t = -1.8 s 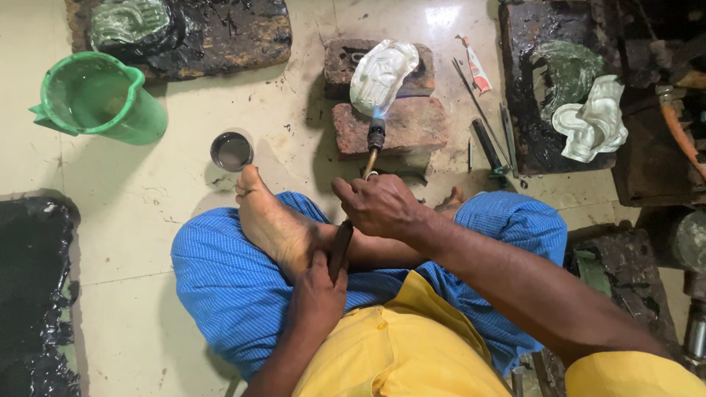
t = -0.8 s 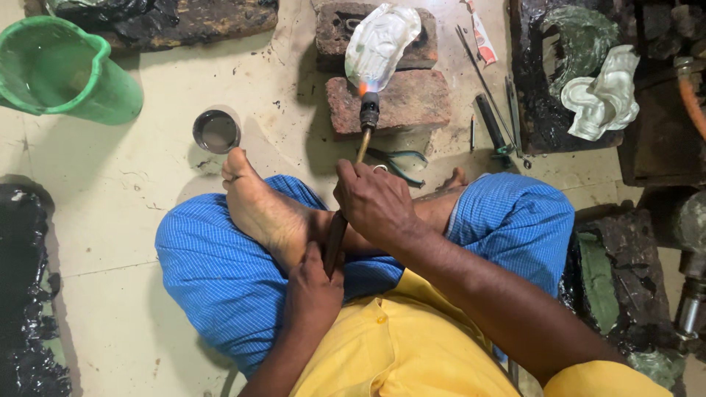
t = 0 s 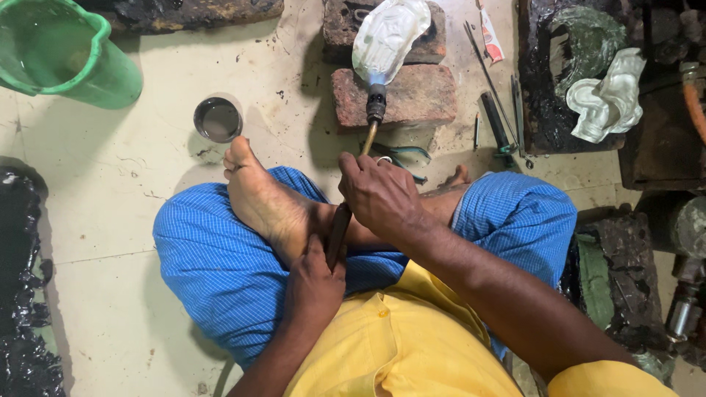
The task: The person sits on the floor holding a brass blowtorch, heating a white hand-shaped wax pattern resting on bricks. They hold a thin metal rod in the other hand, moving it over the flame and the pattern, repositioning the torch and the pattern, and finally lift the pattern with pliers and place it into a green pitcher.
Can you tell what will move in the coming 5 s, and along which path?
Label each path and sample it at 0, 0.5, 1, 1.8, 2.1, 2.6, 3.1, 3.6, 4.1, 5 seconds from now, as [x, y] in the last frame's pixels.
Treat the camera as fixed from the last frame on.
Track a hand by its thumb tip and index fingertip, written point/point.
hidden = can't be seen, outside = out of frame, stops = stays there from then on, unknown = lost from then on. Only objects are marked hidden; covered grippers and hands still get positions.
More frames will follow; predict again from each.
brass blowtorch with brown handle: [360, 169] [360, 168] [359, 179] [348, 171] [333, 172] [327, 183] [326, 182] [313, 175] [335, 182] [321, 174]
left hand: [343, 249]/[325, 238] [343, 251]/[327, 243] [345, 250]/[328, 236] [332, 250]/[316, 245] [319, 257]/[304, 253] [316, 269]/[297, 267] [315, 267]/[296, 262] [300, 258]/[285, 251] [310, 263]/[293, 239] [307, 259]/[293, 245]
right hand: [344, 185]/[351, 170] [344, 182]/[350, 169] [386, 182]/[401, 137] [520, 160]/[518, 160] [535, 169]/[533, 169] [534, 168]/[525, 169] [544, 170]/[544, 174] [538, 188]/[537, 185] [545, 181]/[544, 181] [546, 182]/[545, 182]

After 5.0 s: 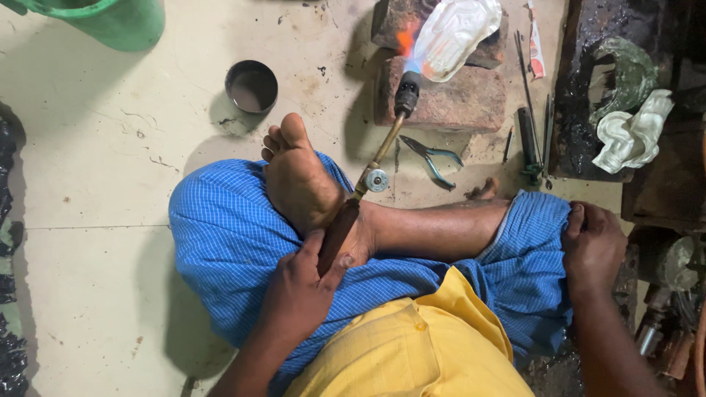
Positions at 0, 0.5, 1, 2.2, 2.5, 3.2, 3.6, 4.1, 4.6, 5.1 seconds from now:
brass blowtorch with brown handle: [373, 168] [371, 167] [388, 181] [374, 170] [381, 177] [390, 165] [402, 166] [413, 169] [409, 161] [405, 175]
left hand: [348, 257]/[329, 239] [349, 256]/[330, 242] [351, 267]/[330, 235] [350, 262]/[326, 236] [352, 265]/[329, 236] [363, 256]/[340, 224] [373, 258]/[352, 230] [390, 256]/[365, 226] [386, 254]/[369, 222] [378, 271]/[355, 237]
right hand: [580, 208]/[576, 208] [581, 209]/[577, 207] [580, 208]/[577, 204] [579, 209]/[576, 204] [580, 209]/[577, 204] [578, 210]/[574, 206] [578, 211]/[574, 207] [577, 211]/[574, 207] [575, 210]/[572, 208] [514, 219]/[536, 195]

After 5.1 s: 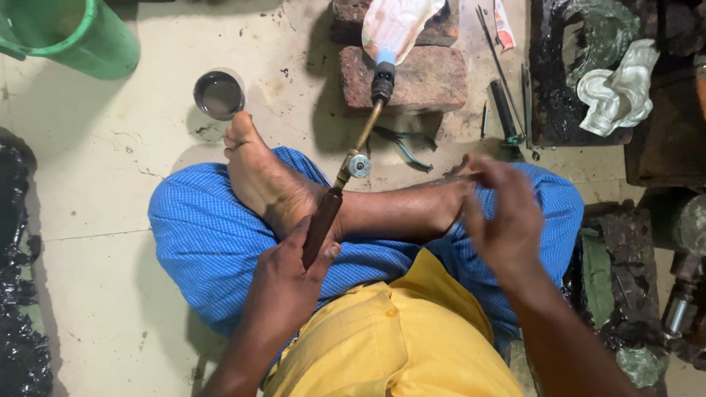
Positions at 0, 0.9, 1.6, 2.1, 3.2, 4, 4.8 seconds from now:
brass blowtorch with brown handle: [354, 154] [352, 133] [151, 121] [161, 85] [200, 28] [213, 34] [213, 34]
left hand: [335, 248]/[315, 219] [320, 219]/[303, 191] [140, 206]/[127, 185] [164, 148]/[148, 131] [211, 72]/[188, 58] [190, 148]/[148, 126] [200, 156]/[184, 161]
right hand: [467, 185]/[480, 157] [341, 133]/[370, 140] [400, 137]/[404, 155] [378, 181]/[394, 182] [379, 174]/[395, 179] [490, 101]/[498, 95] [410, 160]/[414, 154]

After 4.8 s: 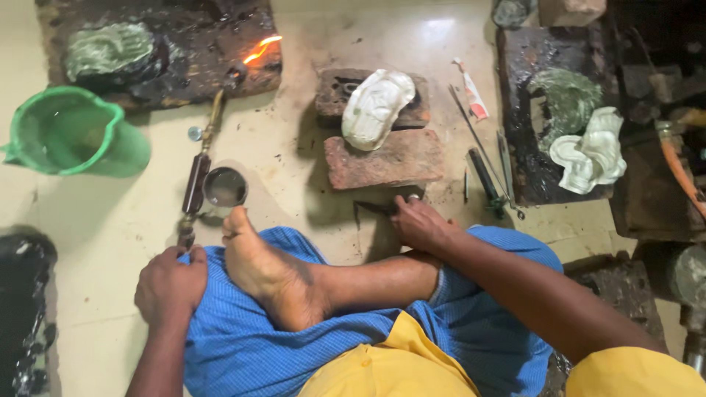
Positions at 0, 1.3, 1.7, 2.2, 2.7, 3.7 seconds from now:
white hand-shaped pattern: [376, 108] [376, 108] [377, 108] [366, 97] [406, 93] [404, 103]
teal-handled pliers: [386, 210] [444, 97] [441, 97] [446, 95] [479, 134] [467, 153]
left hand: [196, 246]/[182, 249] [199, 247]/[182, 250] [199, 248]/[183, 253] [200, 247]/[186, 259] stops
right hand: [397, 228]/[401, 221] [443, 92]/[441, 109] [453, 98]/[448, 121] [463, 87]/[464, 105] [507, 130]/[507, 149] [489, 151]/[486, 167]

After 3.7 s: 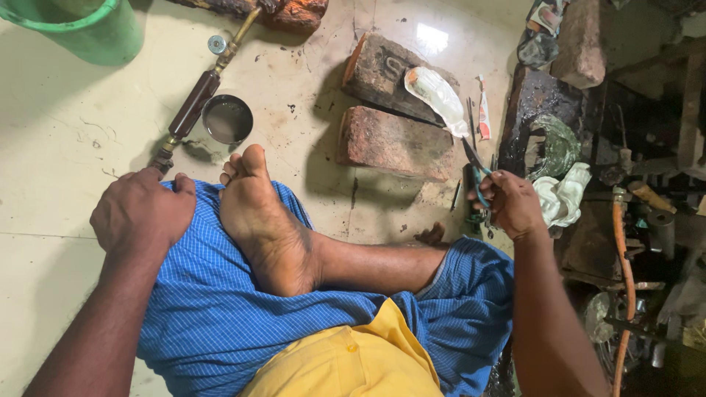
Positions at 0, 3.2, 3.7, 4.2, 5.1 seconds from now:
white hand-shaped pattern: [438, 99] hidden hidden [694, 1] [427, 128]
teal-handled pliers: [477, 167] hidden outside [606, 175] [487, 126]

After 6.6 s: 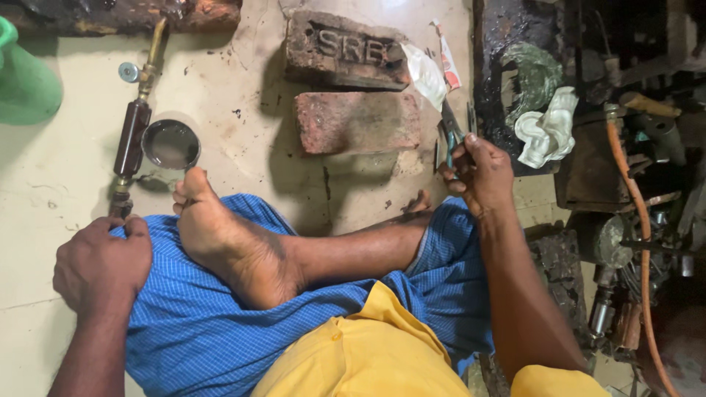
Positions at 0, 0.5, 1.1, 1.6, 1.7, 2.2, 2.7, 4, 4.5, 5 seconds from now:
white hand-shaped pattern: [426, 75] [414, 86] [401, 93] [391, 112] [392, 117] [388, 110] [394, 100] [370, 97] [342, 83] outside
teal-handled pliers: [452, 136] [447, 143] [450, 145] [451, 157] [454, 162] [450, 148] [452, 131] [437, 130] [401, 121] [255, 17]
right hand: [472, 135]/[460, 156] [469, 142]/[455, 163] [472, 145]/[461, 165] [466, 157]/[456, 169] [461, 166]/[452, 171] [455, 149]/[449, 160] [454, 117]/[453, 131] [443, 118]/[444, 142] [414, 106]/[413, 133] outside/[298, 40]

